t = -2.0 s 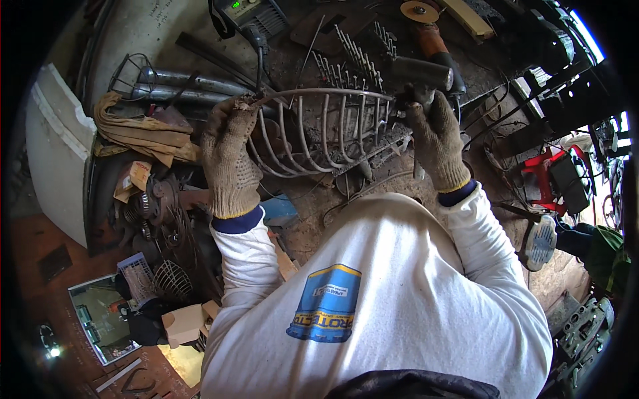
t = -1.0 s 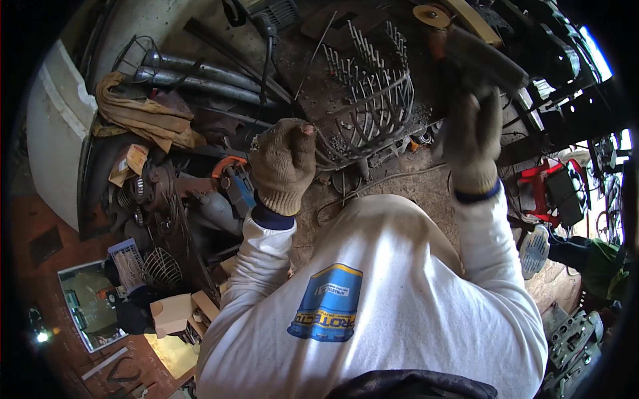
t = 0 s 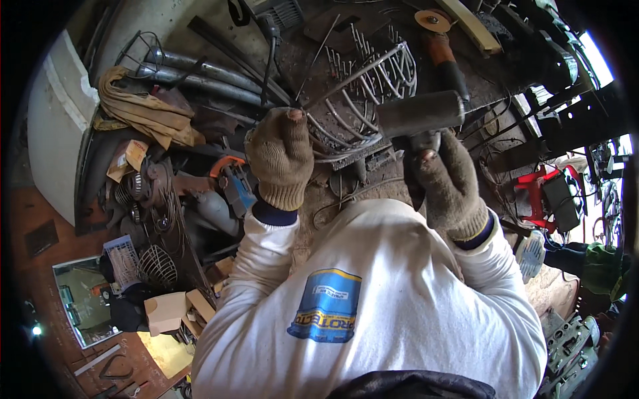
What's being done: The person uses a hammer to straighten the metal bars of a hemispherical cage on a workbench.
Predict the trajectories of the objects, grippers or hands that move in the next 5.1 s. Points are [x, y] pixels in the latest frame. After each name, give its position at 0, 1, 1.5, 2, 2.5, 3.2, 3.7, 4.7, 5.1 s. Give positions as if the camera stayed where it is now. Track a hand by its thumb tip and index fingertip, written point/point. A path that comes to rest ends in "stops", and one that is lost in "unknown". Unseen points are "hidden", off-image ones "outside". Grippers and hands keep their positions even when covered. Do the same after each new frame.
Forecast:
hemispherical metal bar cage: [359, 105] [361, 87] [362, 96] [360, 97] [356, 122] [364, 125] [365, 131] [413, 110] [393, 108]
steel hammer with cylindrical head: [423, 128] [384, 124] [417, 122] [404, 138] [446, 94] [440, 96] [409, 119] [457, 147] [458, 133]
left hand: [298, 107]/[294, 116] [301, 107]/[296, 117] [302, 109]/[295, 117] [301, 103]/[294, 116] [312, 91]/[303, 110] [326, 86]/[312, 96] [333, 97]/[317, 103] [379, 187]/[350, 146] [302, 118]/[295, 65]
right hand: [424, 151]/[403, 136] [387, 150]/[385, 139] [412, 148]/[404, 138] [403, 167]/[393, 156] [435, 110]/[428, 109] [426, 113]/[420, 106] [409, 139]/[400, 133] [484, 98]/[449, 99] [468, 97]/[460, 85]

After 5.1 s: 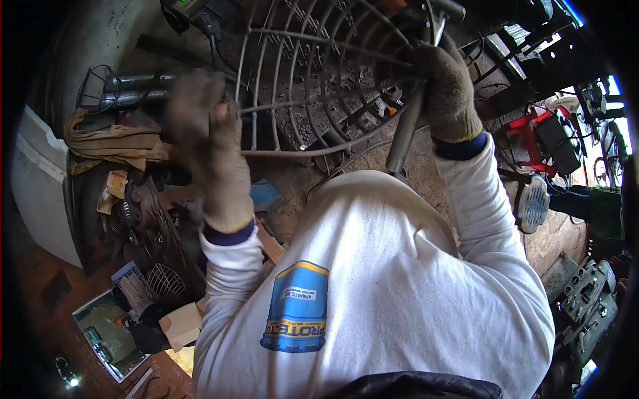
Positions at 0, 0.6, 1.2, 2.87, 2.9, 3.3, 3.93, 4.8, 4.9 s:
hemispherical metal bar cage: [321, 80] [266, 95] [303, 102] [315, 105] [316, 103] [310, 104] [322, 107] [248, 84] [254, 88]
steel hammer with cylindrical head: [419, 88] [424, 40] [361, 106] [339, 87] [337, 86] [333, 93] [351, 91] [369, 30] [342, 31]
left hand: [206, 132]/[201, 71] [228, 124]/[230, 108] [263, 130]/[254, 109] [272, 138]/[266, 129] [272, 139]/[266, 129] [270, 144]/[266, 132] [271, 148]/[268, 133] [212, 153]/[228, 144] [204, 161]/[223, 146]
right hand: [420, 44]/[410, 32] [419, 46]/[411, 34] [365, 135]/[359, 124] [348, 118]/[339, 108] [349, 114]/[340, 104] [339, 106]/[338, 107] [344, 114]/[336, 106] [340, 66]/[345, 24] [318, 69]/[322, 17]

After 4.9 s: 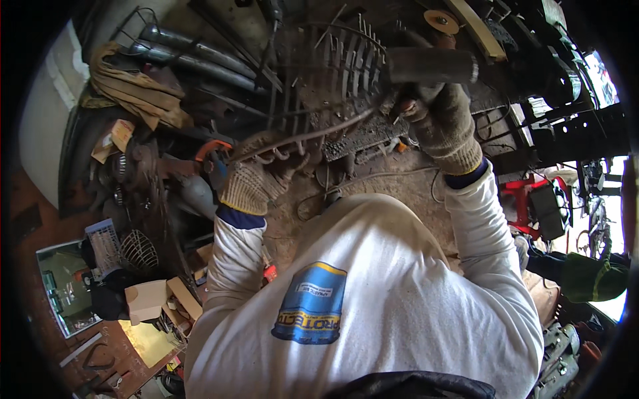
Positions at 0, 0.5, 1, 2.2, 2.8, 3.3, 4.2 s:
hemispherical metal bar cage: [321, 88] [306, 128] [318, 118] [316, 145] [337, 100] [339, 107] [334, 100]
steel hammer with cylindrical head: [429, 76] [395, 64] [390, 68] [367, 88] [366, 126] [450, 113] [386, 130]
left hand: [247, 137]/[271, 130] [246, 123]/[263, 106] [256, 96]/[266, 83] [287, 121]/[276, 116] [275, 97]/[266, 94] [281, 98]/[273, 89] [290, 95]/[280, 90]
right hand: [402, 98]/[415, 56] [383, 90]/[380, 75] [383, 85]/[377, 86] [358, 113]/[360, 98] [371, 150]/[366, 131] [411, 122]/[400, 95] [390, 145]/[368, 124]

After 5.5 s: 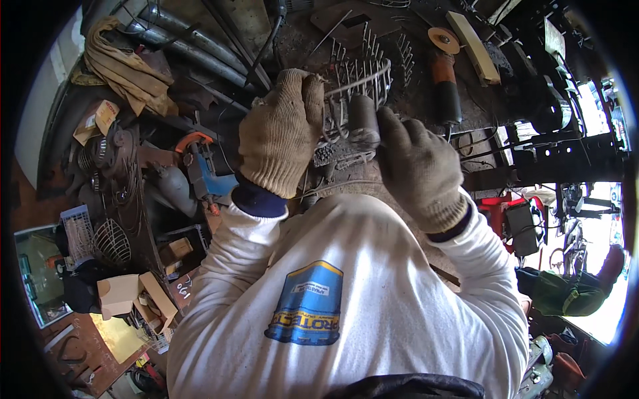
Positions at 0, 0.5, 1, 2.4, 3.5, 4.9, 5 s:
hemispherical metal bar cage: [344, 100] [353, 100] [339, 109] [303, 104] [305, 95] [282, 109] [283, 109]
steel hammer with cylindrical head: [364, 126] [368, 148] [411, 79] [383, 96] [342, 112] [398, 127] [395, 127]
left hand: [319, 87]/[303, 84] [330, 109]/[321, 101] [316, 110]/[307, 108] [261, 101]/[257, 100] [258, 103]/[256, 107] [231, 75]/[235, 75] [233, 74]/[237, 75]
right hand: [384, 148]/[384, 118] [378, 164]/[377, 126] [366, 100]/[389, 73] [377, 119]/[368, 97] [351, 132]/[336, 127] [397, 138]/[402, 126] [392, 138]/[398, 128]

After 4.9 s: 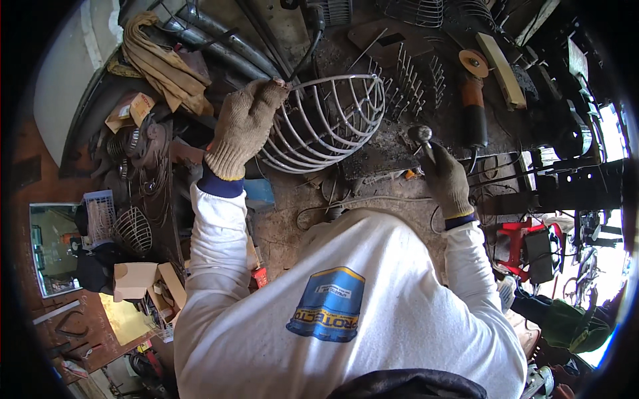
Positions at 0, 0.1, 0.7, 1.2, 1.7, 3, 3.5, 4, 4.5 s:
hemispherical metal bar cage: [321, 122] [323, 122] [321, 125] [333, 130] [336, 139] [351, 126] [350, 124] [347, 123] [352, 133]
steel hammer with cylindrical head: [427, 147] [424, 146] [418, 144] hidden hidden [444, 157] stops
left hand: [276, 85]/[279, 85] [278, 85]/[280, 85] [274, 83]/[280, 80] [317, 81]/[313, 79] [273, 80]/[264, 66] [287, 74]/[286, 84] [294, 73]/[291, 74] [300, 74]/[292, 74] [310, 70]/[309, 76]
right hand: [426, 157]/[431, 146] [421, 157]/[427, 147] [415, 151]/[422, 137] [410, 114]/[408, 87] [382, 123]/[375, 120] [426, 135]/[400, 130] [411, 138]/[395, 137] [413, 147]/[394, 138] [418, 157]/[395, 143]

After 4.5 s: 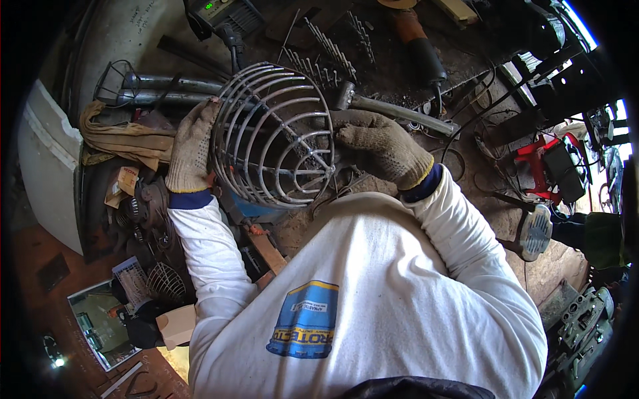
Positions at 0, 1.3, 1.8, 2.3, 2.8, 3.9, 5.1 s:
hemispherical metal bar cage: [275, 135] [277, 124] [278, 121] [289, 110] [277, 102] [276, 89] [303, 116]
left hand: [213, 99]/[224, 100] [212, 103]/[218, 99] [215, 100]/[220, 92] [222, 91]/[227, 80] [203, 86]/[221, 86] [211, 106]/[207, 94] [259, 133]/[242, 104]
right hand: [346, 128]/[320, 124] [342, 142]/[325, 133] [344, 144]/[329, 134] [361, 133]/[338, 126] [353, 154]/[328, 139] [356, 135]/[345, 120] [352, 83]/[338, 95]

